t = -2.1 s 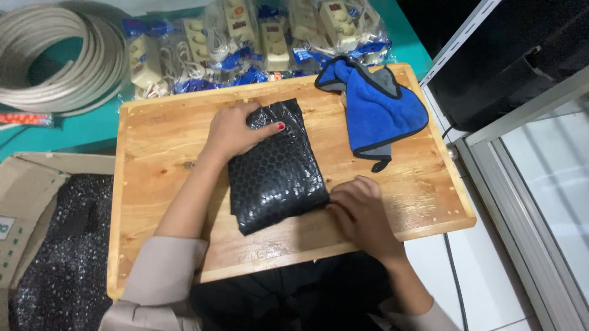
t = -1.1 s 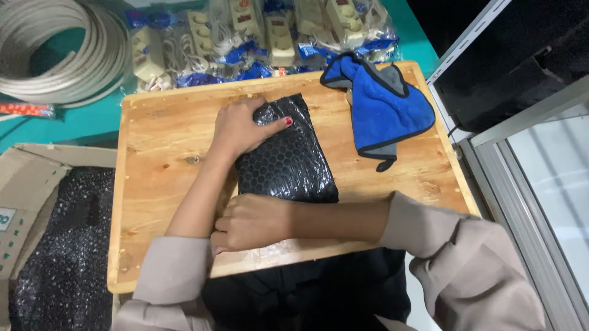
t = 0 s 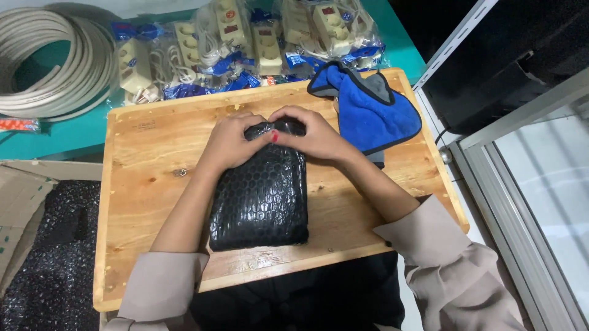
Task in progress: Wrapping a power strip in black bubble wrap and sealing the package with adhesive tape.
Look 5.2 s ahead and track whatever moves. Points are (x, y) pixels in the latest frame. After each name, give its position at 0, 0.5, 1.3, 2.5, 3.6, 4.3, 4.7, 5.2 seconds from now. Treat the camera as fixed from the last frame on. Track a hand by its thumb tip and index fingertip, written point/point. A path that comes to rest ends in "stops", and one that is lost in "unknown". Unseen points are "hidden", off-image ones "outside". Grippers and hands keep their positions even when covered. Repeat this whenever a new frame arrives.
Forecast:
black bubble wrap package: (261, 188) (273, 197) (275, 196) (276, 197) (275, 218) stops
piece of clear adhesive tape: hidden hidden hidden outside (280, 187) (272, 183) (269, 185) (288, 190)
left hand: (278, 134)/(269, 132) (265, 119)/(263, 141) (263, 152)/(257, 130) (259, 149)/(258, 130) (272, 180)/(263, 157) (270, 179)/(260, 158) (273, 173)/(265, 155) (267, 157)/(262, 156)
right hand: (270, 139)/(267, 121) (273, 132)/(282, 132) (289, 39)/(286, 20) outside (279, 182)/(277, 166) (282, 195)/(280, 165) (277, 212)/(285, 180) (278, 190)/(284, 174)

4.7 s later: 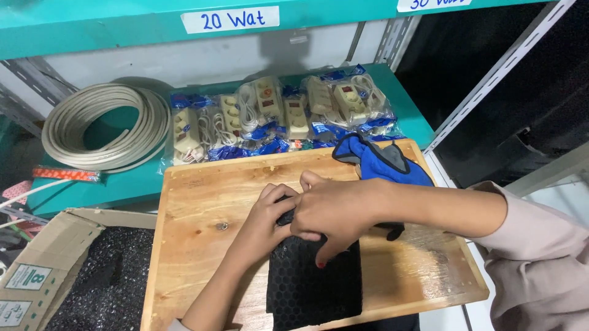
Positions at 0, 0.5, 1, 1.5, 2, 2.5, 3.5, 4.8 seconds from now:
piece of clear adhesive tape: (313, 241) (325, 245) (324, 244) (319, 234) (319, 236) (324, 234) (324, 222) (326, 222)
left hand: (312, 230)/(305, 213) (307, 216)/(302, 215) (307, 218)/(300, 219) (308, 218)/(305, 215) (314, 226)/(307, 211) (316, 241)/(308, 211) (321, 243)/(314, 215) (327, 250)/(313, 217)
right hand: (319, 265)/(326, 238) (317, 245)/(322, 231) (315, 239)/(320, 222) (316, 230)/(321, 213) (317, 229)/(319, 208) (318, 231)/(320, 209) (325, 202)/(330, 209) (318, 217)/(309, 208)

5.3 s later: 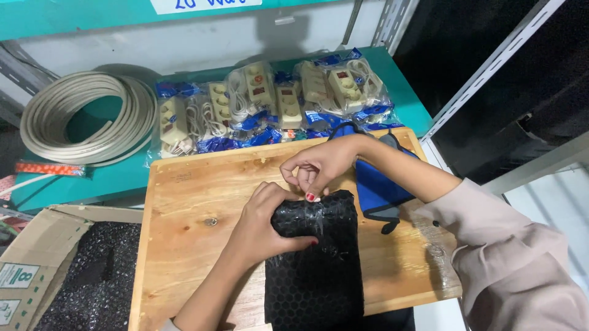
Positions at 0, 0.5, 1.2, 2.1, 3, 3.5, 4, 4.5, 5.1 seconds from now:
black bubble wrap package: (314, 261) (321, 261) (311, 264) (306, 270) (308, 307) outside stops
piece of clear adhesive tape: (284, 19) (284, 19) hidden hidden hidden hidden (288, 16) (275, 21) (296, 46)
left hand: (316, 243)/(299, 201) (316, 243)/(306, 208) (294, 208)/(291, 191) (238, 238)/(230, 218) (287, 270)/(268, 234) (243, 202)/(236, 180) outside/(274, 11) outside/(267, 4) (304, 61)/(264, 53)
right hand: (309, 201)/(298, 187) (307, 202)/(303, 185) (288, 224)/(278, 188) (350, 237)/(377, 256) (308, 243)/(322, 206) (333, 193)/(336, 158) (288, 13)/(284, 15) (275, 10)/(275, 17) (303, 38)/(296, 43)

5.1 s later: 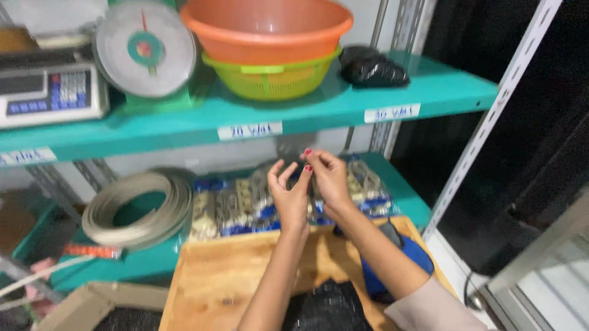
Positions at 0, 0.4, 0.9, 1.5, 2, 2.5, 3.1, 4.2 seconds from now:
black bubble wrap package: (327, 311) outside outside outside outside outside outside outside
piece of clear adhesive tape: (303, 158) (314, 286) (328, 284) (339, 290) hidden hidden hidden hidden
left hand: (309, 167)/(281, 162) (310, 304)/(300, 284) (318, 325)/(300, 320) outside/(312, 311) outside/(329, 313) outside outside outside
right hand: (308, 153)/(304, 156) (315, 277)/(314, 285) (335, 287)/(338, 289) (334, 307)/(346, 279) outside/(377, 315) outside/(364, 324) outside outside/(346, 329)

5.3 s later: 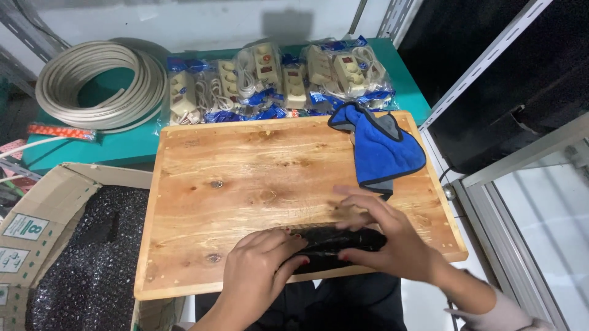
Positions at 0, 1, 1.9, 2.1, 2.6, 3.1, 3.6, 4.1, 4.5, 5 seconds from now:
black bubble wrap package: (318, 248) (307, 255) (309, 245) (312, 243) (314, 243) (308, 244) (307, 247) (306, 246) (310, 247) (311, 249)
left hand: (306, 256)/(304, 245) (295, 242)/(293, 243) (304, 239)/(302, 231) (301, 238)/(302, 230) (292, 257)/(295, 233) (262, 258)/(261, 249) (272, 271)/(270, 253) (270, 250)/(260, 252) (268, 246)/(283, 238) (283, 242)/(278, 250)
right hand: (339, 258)/(338, 206) (315, 257)/(325, 247) (341, 257)/(360, 239) (338, 254)/(325, 220) (345, 242)/(352, 214) (349, 242)/(358, 216) (350, 249)/(359, 219) (352, 245)/(359, 220) (353, 247)/(361, 220) (352, 251)/(357, 226)

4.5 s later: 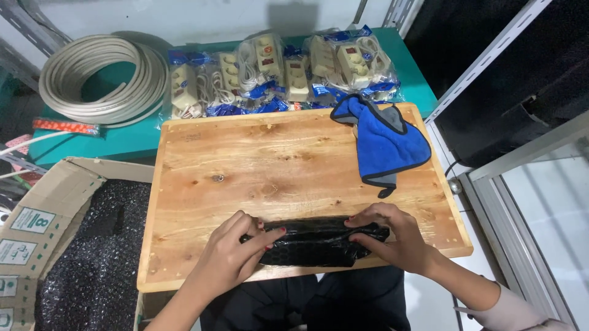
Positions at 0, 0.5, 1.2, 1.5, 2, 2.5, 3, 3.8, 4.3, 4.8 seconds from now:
left hand: (267, 239)/(281, 232) (281, 235)/(277, 243) (348, 248)/(349, 228) (339, 256)/(340, 233) (338, 246)/(338, 236) (330, 238)/(340, 230) (331, 238)/(332, 234) (329, 234)/(338, 228) (330, 233)/(328, 230) (334, 237)/(336, 229)
right hand: (354, 241)/(362, 213) (352, 244)/(358, 219) (353, 245)/(366, 216) (352, 244)/(352, 227) (382, 250)/(382, 245) (349, 249)/(349, 252) (347, 242)/(348, 238) (351, 263)/(353, 251) (339, 230)/(350, 229) (344, 239)/(351, 224)

